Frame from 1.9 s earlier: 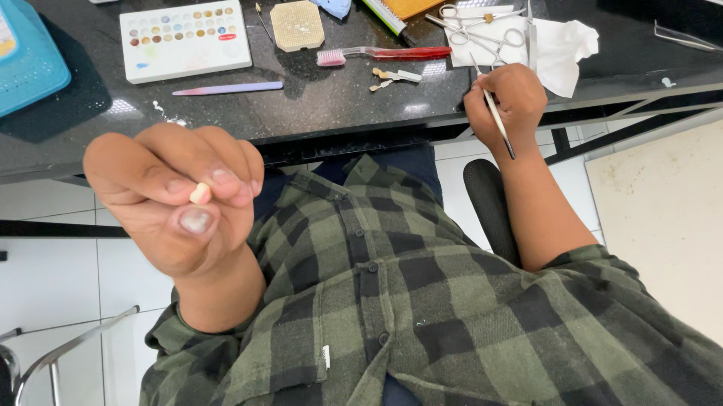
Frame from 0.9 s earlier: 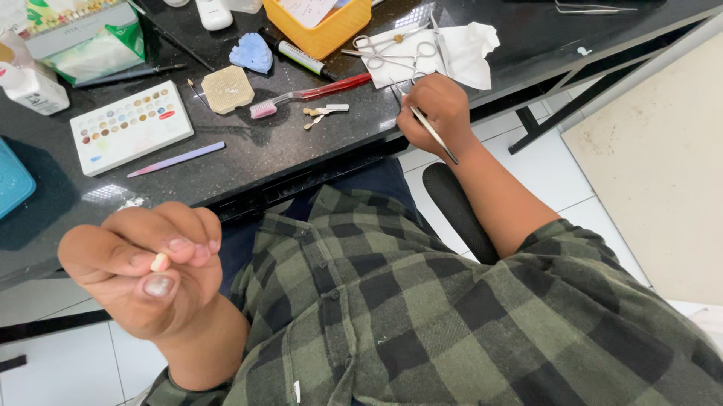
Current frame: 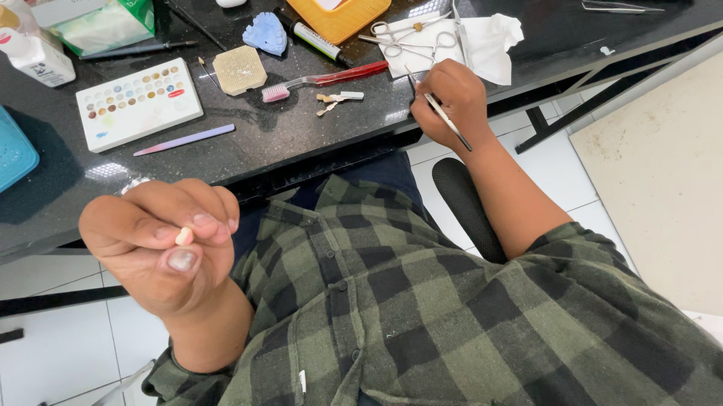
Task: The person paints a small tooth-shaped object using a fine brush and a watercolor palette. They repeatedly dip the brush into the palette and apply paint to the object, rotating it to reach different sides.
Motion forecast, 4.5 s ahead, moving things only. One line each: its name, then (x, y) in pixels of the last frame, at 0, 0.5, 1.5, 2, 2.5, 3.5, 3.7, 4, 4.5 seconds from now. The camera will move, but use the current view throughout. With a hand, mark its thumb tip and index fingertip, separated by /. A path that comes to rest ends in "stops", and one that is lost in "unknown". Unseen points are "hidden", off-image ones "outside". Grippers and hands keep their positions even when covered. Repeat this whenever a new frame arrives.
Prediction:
fine white-handled paintbrush: (441, 113) (443, 105) (449, 106) (449, 103) (450, 106) (456, 99) stops
right hand: (421, 93)/(424, 91) (420, 83)/(430, 82) (424, 85)/(433, 88) (430, 86)/(431, 81) (431, 88)/(431, 86) (435, 77)/(439, 79) (437, 80)/(441, 82) (438, 77)/(437, 74) (438, 82)/(441, 80)

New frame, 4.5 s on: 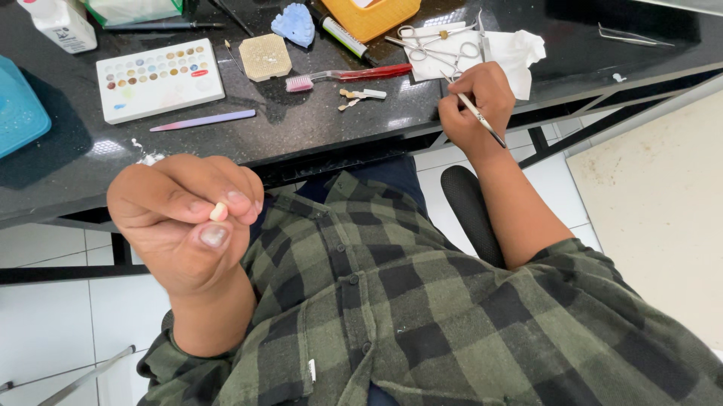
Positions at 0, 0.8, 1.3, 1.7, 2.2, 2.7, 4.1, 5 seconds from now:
small ivory tooth: (218, 211) (254, 177) (287, 229) (292, 210) (307, 202) stops
fine white-handled paintbrush: (473, 111) (534, 92) (466, 187) (424, 198) (431, 191) stops
left hand: (223, 226)/(202, 209) (250, 186)/(229, 177) (283, 236)/(265, 232) (291, 213)/(269, 213) (308, 204)/(289, 203) (311, 206)/(295, 203) stops
right hand: (456, 91)/(459, 89) (493, 69)/(496, 68) (405, 190)/(409, 162) (365, 208)/(362, 181) (365, 203)/(367, 172) (361, 201)/(371, 172) stops

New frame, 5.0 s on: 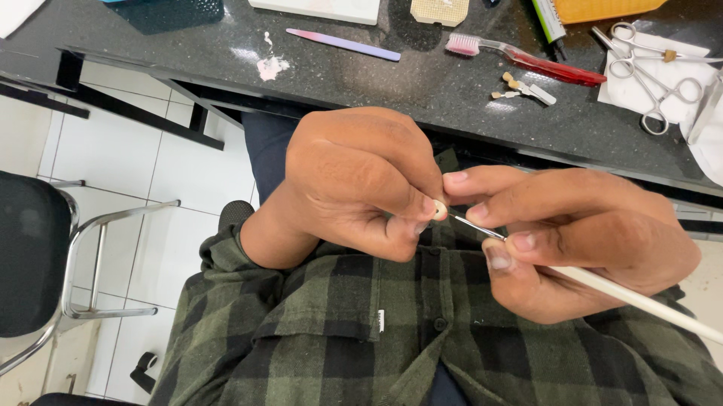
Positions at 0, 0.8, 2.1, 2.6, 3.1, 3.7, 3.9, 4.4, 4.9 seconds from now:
left hand: (437, 214)/(424, 209) (439, 213)/(425, 209) (447, 212)/(426, 209) (448, 213)/(421, 210) (448, 214)/(421, 211) (447, 216)/(424, 213) (449, 216)/(422, 213) (448, 222)/(424, 215) (448, 233)/(432, 216)
right hand: (483, 230)/(526, 218) (481, 233)/(524, 222) (502, 233)/(530, 215) (495, 231)/(523, 214) (496, 235)/(525, 222) (493, 235)/(527, 221) (495, 236)/(525, 222) (495, 245)/(530, 232) (505, 241)/(537, 221)

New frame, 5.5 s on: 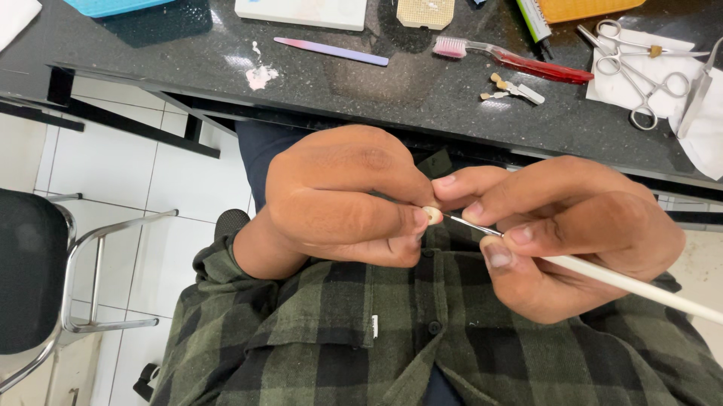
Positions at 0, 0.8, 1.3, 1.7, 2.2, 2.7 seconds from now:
small ivory tooth: (432, 215) (431, 215) (417, 201) (369, 192) (357, 202) (353, 202)
fine white-handled paintbrush: (583, 266) (583, 275) (703, 203) (674, 136) (638, 138) (636, 142)
left hand: (438, 227)/(419, 214) (437, 228)/(415, 218) (424, 211)/(403, 202) (387, 191)/(364, 182) (379, 191)/(353, 186) (375, 195)/(346, 187)
right hand: (495, 238)/(522, 216) (478, 243)/(509, 225) (657, 195)/(651, 178) (637, 88)/(645, 96) (608, 97)/(616, 101) (609, 100)/(613, 106)

